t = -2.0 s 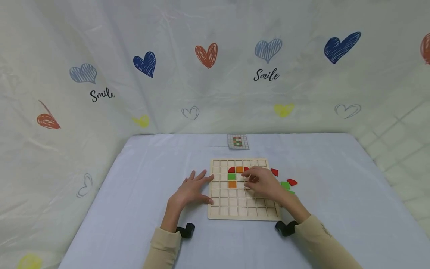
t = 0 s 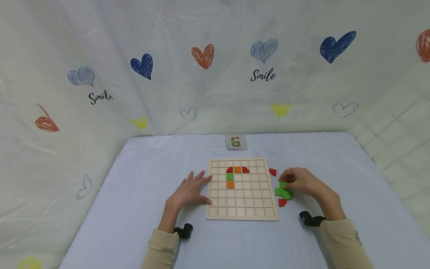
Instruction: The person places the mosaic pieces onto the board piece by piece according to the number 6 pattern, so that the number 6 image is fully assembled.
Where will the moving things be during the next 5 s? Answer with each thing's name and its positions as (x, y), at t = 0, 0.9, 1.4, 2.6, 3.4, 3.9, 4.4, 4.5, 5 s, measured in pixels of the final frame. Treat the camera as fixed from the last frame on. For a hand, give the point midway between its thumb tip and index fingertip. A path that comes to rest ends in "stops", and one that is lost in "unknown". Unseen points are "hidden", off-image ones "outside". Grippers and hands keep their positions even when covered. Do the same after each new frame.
green square tile: (284, 185) (282, 182) (277, 179) (255, 181) (244, 182) (239, 184) stops
right hand: (289, 185) (285, 184) (281, 181) (261, 182) (249, 184) (245, 185) (244, 186) (244, 186) (256, 185)

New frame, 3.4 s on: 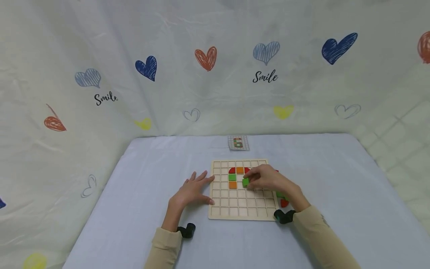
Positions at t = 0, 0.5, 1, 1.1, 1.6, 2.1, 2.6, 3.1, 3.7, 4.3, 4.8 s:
red quarter-circle tile: hidden (292, 185) (292, 185) (292, 185) (292, 185) (292, 185) (292, 184) (291, 184) (288, 184) (279, 183) (265, 181)
right hand: (252, 185) (247, 186) (246, 187) (246, 186) (259, 185) (280, 186) (297, 186) (298, 188) (293, 186) (285, 184) (271, 181)

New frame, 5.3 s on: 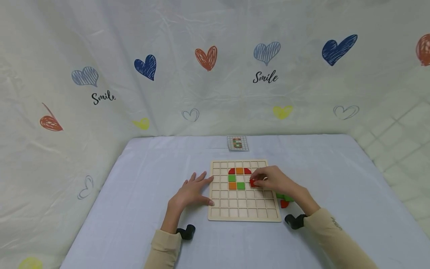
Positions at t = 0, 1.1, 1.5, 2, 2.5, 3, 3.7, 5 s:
green square tile: (288, 198) (288, 198) (288, 198) (288, 198) (288, 197) (287, 196) (280, 193) (257, 193)
right hand: (259, 183) (257, 186) (267, 185) (283, 190) (291, 198) (290, 198) (286, 195) (263, 193)

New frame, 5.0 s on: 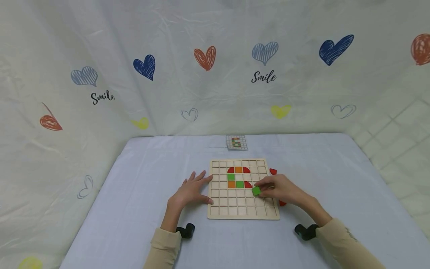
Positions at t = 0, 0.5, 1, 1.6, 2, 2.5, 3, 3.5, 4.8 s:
red quarter-circle tile: (282, 203) (282, 203) (282, 203) (282, 203) (282, 203) (282, 203) (283, 200) (282, 200) (272, 193)
right hand: (262, 191) (257, 193) (257, 194) (262, 192) (271, 194) (282, 197) (287, 205) (286, 203) (274, 198)

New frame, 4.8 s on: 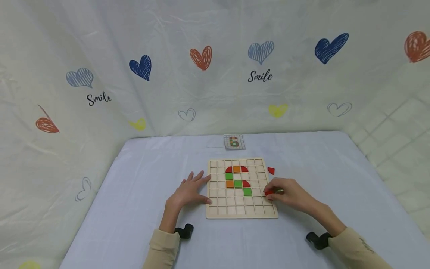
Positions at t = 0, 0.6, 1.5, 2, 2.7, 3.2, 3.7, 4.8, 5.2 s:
red quarter-circle tile: (269, 192) (255, 195) (250, 200) stops
right hand: (272, 196) (258, 199) (255, 202) (254, 201) (264, 196) (275, 190) (279, 189) (280, 191) (281, 187)

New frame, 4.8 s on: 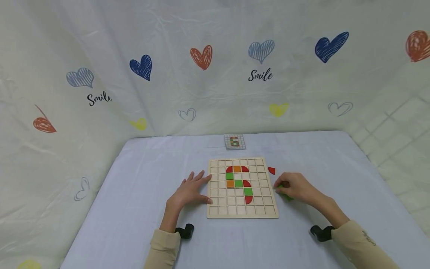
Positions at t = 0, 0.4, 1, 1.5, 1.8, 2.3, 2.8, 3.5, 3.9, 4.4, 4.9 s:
green square tile: (279, 190) (279, 189) (272, 184) (261, 188) (255, 192) (247, 197) (242, 199) stops
right hand: (281, 191) (282, 186) (276, 185) (265, 191) (259, 194) (250, 199) (245, 203) (247, 202) (246, 203) (256, 197) (273, 180)

